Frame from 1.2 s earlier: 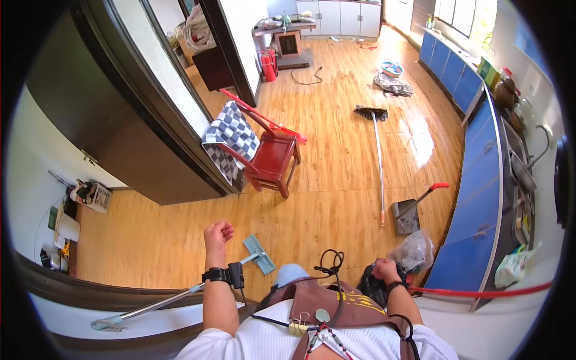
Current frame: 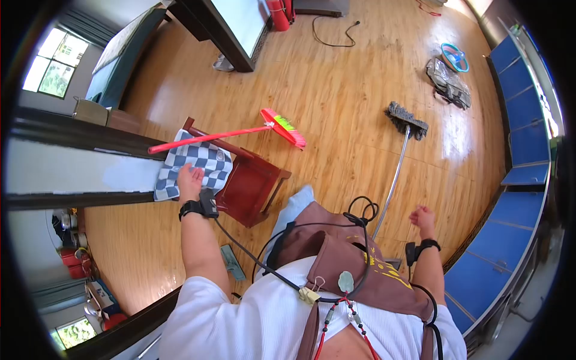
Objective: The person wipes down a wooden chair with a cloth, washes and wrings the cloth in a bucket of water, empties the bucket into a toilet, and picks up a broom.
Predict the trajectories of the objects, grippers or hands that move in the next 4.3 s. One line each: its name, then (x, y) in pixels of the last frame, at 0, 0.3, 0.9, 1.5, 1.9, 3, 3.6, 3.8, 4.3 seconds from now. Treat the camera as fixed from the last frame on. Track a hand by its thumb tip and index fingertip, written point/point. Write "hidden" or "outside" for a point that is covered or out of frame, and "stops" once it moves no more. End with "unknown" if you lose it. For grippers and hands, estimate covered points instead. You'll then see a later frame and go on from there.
red broom with green bristles: (236, 133) (238, 134) (233, 108) (252, 17) (278, 6) outside (287, 2) (290, 6) (304, 4)
black power cord: (334, 45) (334, 45) (334, 45) (334, 45) (334, 45) (343, 37) outside outside outside
left hand: (189, 160)/(193, 162) (179, 142)/(182, 149) (190, 87)/(194, 91) outside outside outside outside outside outside
right hand: (418, 205)/(416, 205) (400, 186)/(398, 187) (353, 92)/(353, 96) (381, 55)/(380, 56) (378, 32)/(376, 34) (358, 35)/(359, 35) outside outside outside

